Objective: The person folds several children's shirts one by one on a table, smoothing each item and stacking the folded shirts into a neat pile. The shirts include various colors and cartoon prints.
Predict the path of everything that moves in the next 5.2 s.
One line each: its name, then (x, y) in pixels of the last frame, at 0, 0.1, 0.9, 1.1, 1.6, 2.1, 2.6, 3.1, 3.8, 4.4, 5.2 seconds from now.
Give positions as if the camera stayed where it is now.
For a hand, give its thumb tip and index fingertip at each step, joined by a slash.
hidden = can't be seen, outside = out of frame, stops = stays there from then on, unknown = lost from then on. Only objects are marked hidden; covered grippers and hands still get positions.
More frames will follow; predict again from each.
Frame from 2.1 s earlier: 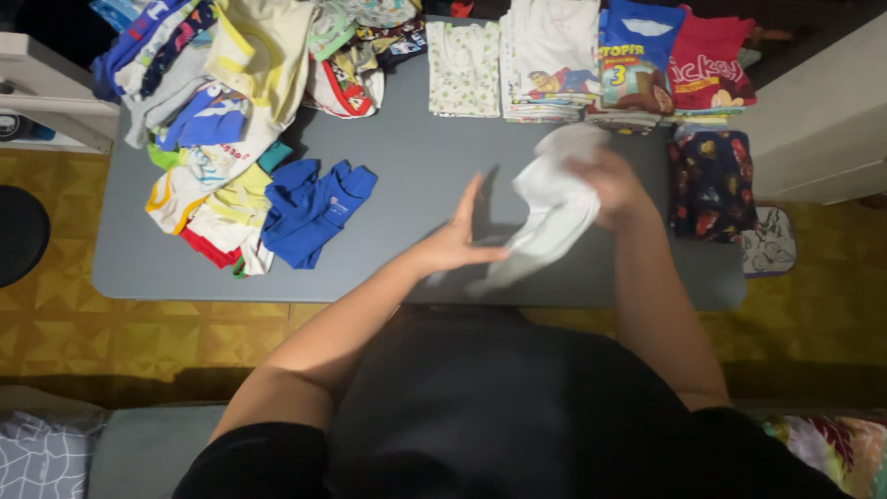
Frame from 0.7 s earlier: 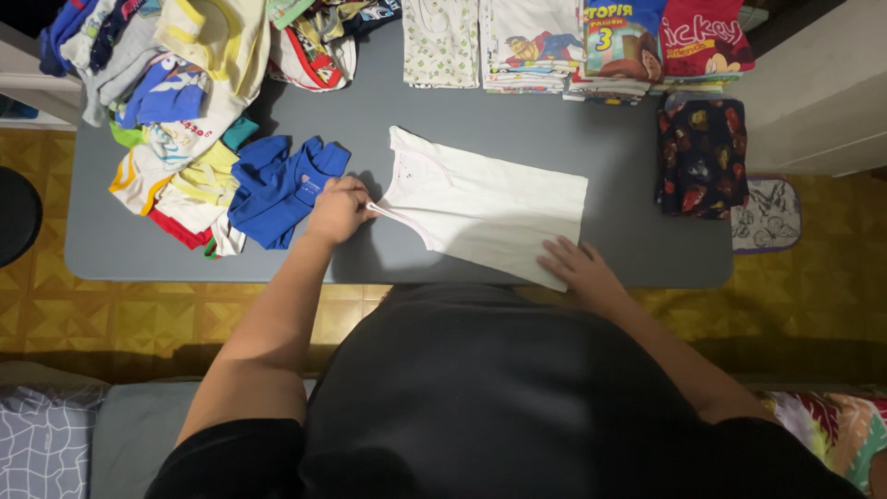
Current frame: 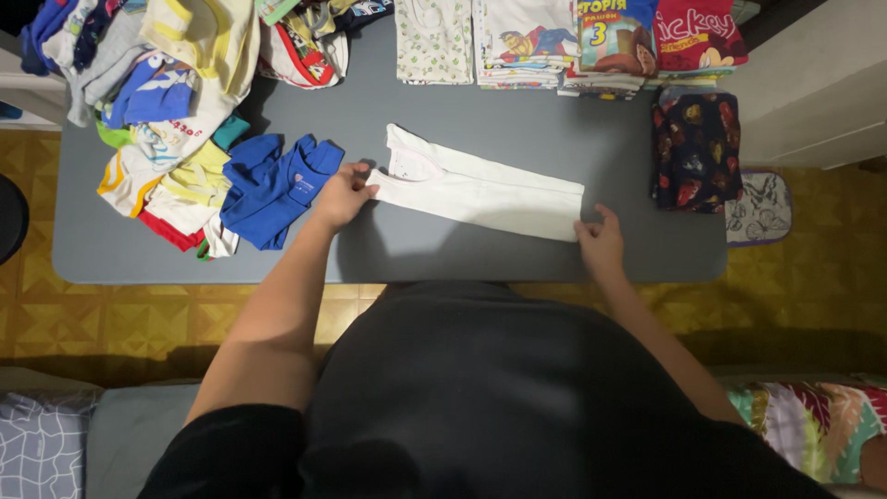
white tank top with sun print: (478, 191) (479, 191) (479, 148) (478, 146) (466, 138) (467, 171) (471, 169) (472, 178) (470, 193) (515, 187) (464, 188)
left hand: (375, 188)/(364, 169) (375, 188)/(365, 167) (354, 133)/(345, 107) (350, 93)/(337, 77) (351, 176)/(340, 148) (365, 214)/(354, 197) (369, 207)/(351, 187) (381, 145)/(374, 133) (375, 169)/(384, 155) (350, 159)/(349, 143) (413, 181)/(401, 169)
right hand: (578, 224)/(599, 207) (574, 226)/(595, 210) (614, 138)/(615, 128) (611, 98)/(610, 94) (582, 174)/(579, 168) (558, 222)/(555, 216) (565, 222)/(562, 216) (543, 135)/(534, 120) (562, 202)/(562, 179) (602, 169)/(629, 138) (504, 194)/(532, 174)

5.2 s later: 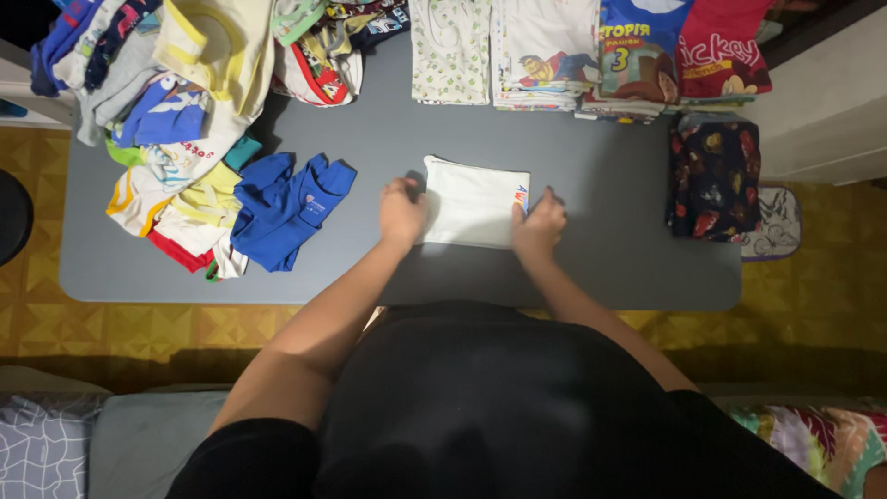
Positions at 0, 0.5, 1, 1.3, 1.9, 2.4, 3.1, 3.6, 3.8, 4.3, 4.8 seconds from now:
white tank top with sun print: (474, 205) (444, 176) outside (446, 42) stops
patterned tank top with green trim: (305, 15) (305, 15) (305, 15) (305, 15) (305, 15) (305, 15) outside (347, 163) (345, 160) (320, 148) (452, 205)
maroon Mickey Mouse print shirt: hidden hidden (355, 18) (355, 18) (355, 18) (355, 18) outside (350, 217) (351, 187) stops
yellow Rookie tank top: (387, 24) (387, 24) (387, 24) (387, 24) (387, 24) (387, 24) (379, 13) (345, 243) (306, 137) stops
left hand: (421, 196)/(409, 183) (434, 186)/(443, 164) (423, 7)/outside (414, 65)/(399, 61) (426, 65)/(411, 48) (447, 103)/(431, 68) (327, 11)/outside (293, 185)/(312, 152) (319, 203)/(310, 193) (332, 183)/(324, 175) (418, 175)/(410, 161)
right hand: (514, 211)/(543, 191) (463, 223)/(464, 195) outside (478, 63)/(485, 37) (456, 57)/(453, 25) (435, 60)/(434, 33) (455, 161)/(451, 150) (462, 190)/(456, 183) (428, 201)/(421, 192) (377, 166)/(386, 140) (492, 205)/(483, 198)

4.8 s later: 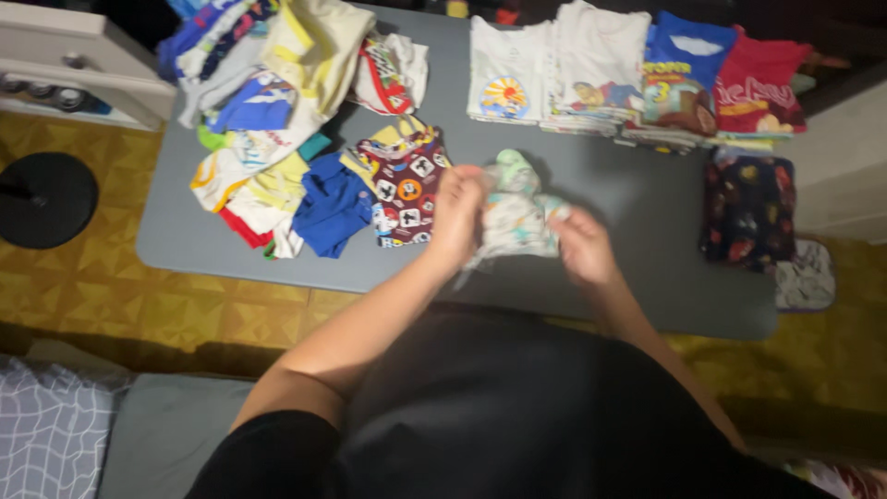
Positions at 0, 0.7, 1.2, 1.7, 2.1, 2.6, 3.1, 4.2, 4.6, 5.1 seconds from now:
patterned tank top with green trim: (516, 215) (588, 216) (586, 202) (578, 217) (594, 210) (653, 145) (571, 202) (564, 214) (558, 218) (558, 220)
left hand: (492, 183)/(484, 170) (527, 194)/(530, 177) (507, 242)/(512, 222) (515, 268)/(501, 239) (523, 214)/(517, 204) (499, 91)/(492, 74) (442, 228)/(448, 224) (447, 269)/(431, 259) (465, 187)/(465, 163) (456, 185)/(448, 174)
right hand: (552, 220)/(544, 213) (678, 227)/(683, 212) (638, 271)/(644, 247) (643, 255)/(639, 239) (693, 223)/(684, 215) outside/(877, 98) (678, 295)/(664, 280) (665, 279)/(685, 262) (646, 190)/(645, 183) (653, 193)/(652, 185)

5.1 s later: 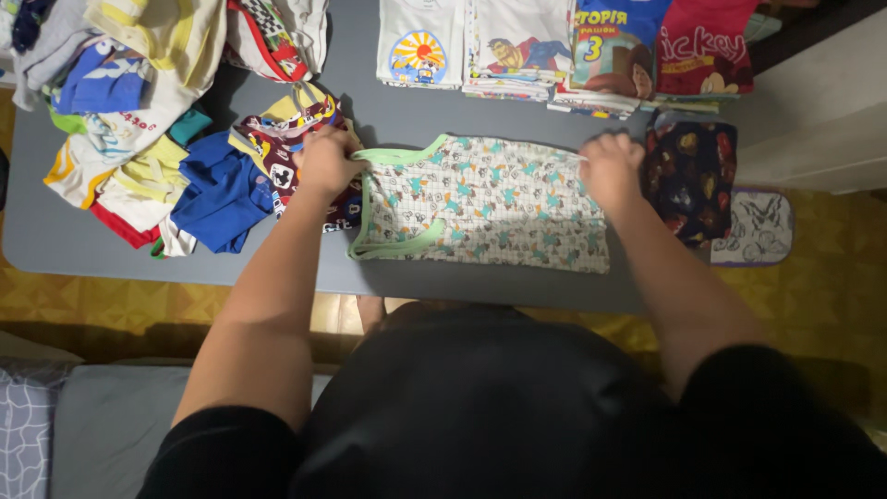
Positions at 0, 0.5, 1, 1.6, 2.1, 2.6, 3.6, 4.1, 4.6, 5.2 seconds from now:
patterned tank top with green trim: (482, 202) (479, 219) (488, 223) (568, 225) (499, 235) (500, 229) (491, 216) (464, 190) (458, 198) (578, 172)
left hand: (366, 170)/(357, 157) (356, 180)/(361, 172) (429, 217)/(447, 204) (437, 219)/(450, 201) (467, 220)/(461, 214) (441, 208)/(427, 183) (454, 233)/(474, 167) (429, 215)/(416, 200) (451, 212)/(436, 193) (548, 199)/(566, 115)
right hand: (585, 166)/(584, 158) (590, 241)/(582, 231) (576, 212)/(599, 210) (684, 195)/(721, 165) (515, 223)/(530, 192) (547, 226)/(575, 206) (539, 196)/(509, 186) (506, 210)/(525, 191) (489, 188)/(496, 184) (621, 162)/(630, 127)

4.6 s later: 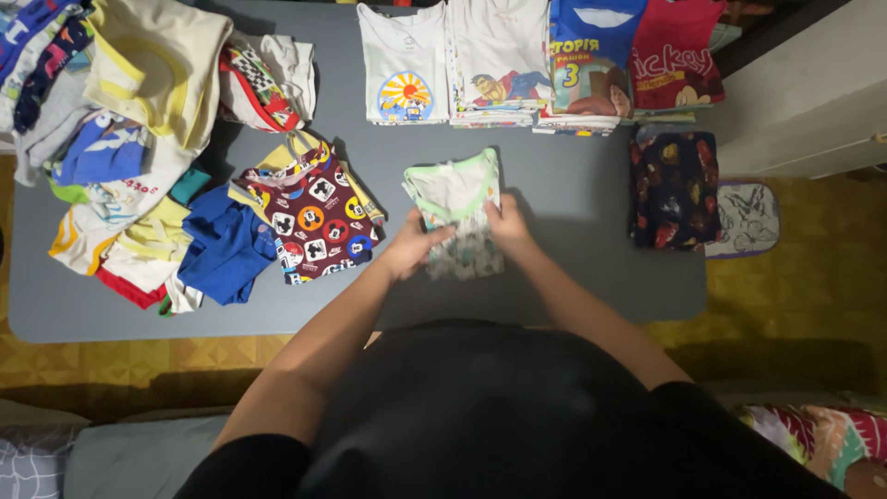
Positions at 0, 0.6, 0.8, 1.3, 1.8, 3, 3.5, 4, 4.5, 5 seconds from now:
patterned tank top with green trim: (456, 215) (570, 184) (652, 124) (668, 52) (675, 39) (690, 49) stops
maroon Mickey Mouse print shirt: (313, 213) (313, 213) (313, 213) (313, 213) (313, 213) (313, 213) (324, 194) (330, 197) (367, 268) (411, 227)
left hand: (451, 230)/(434, 212) (545, 210)/(555, 130) (619, 152)/(624, 75) (652, 73)/(637, 55) (658, 71)/(637, 38) (491, 225)/(482, 192) (352, 244)/(323, 220) (328, 232)/(316, 225) (365, 235)/(360, 211) (355, 193)/(343, 192)
right hand: (485, 203)/(490, 199) (610, 170)/(616, 137) (700, 113)/(707, 74) (707, 42)/(722, 23) (710, 40)/(730, 17) (512, 228)/(503, 218) (386, 230)/(390, 208) (370, 223)/(375, 221) (378, 233)/(379, 232) (454, 226)/(460, 215)

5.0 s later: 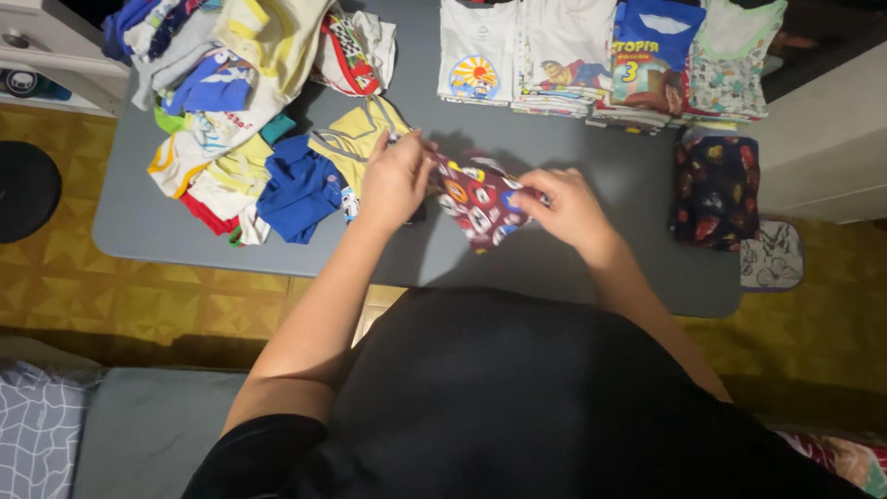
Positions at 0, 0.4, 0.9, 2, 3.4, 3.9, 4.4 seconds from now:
maroon Mickey Mouse print shirt: (478, 197) (524, 169) (530, 212) (587, 179) (525, 219) (521, 230) (532, 221)
left hand: (434, 160)/(424, 157) (450, 155)/(438, 142) (464, 224)/(464, 202) (471, 136)/(465, 111) (429, 267)/(439, 261) (425, 290)/(432, 280) (426, 294)/(433, 283)
right hand: (516, 202)/(522, 193) (630, 175)/(634, 162) (596, 240)/(586, 221) (704, 151)/(708, 134) (624, 263)/(603, 245) (600, 253)/(599, 221) (616, 175)/(619, 167)

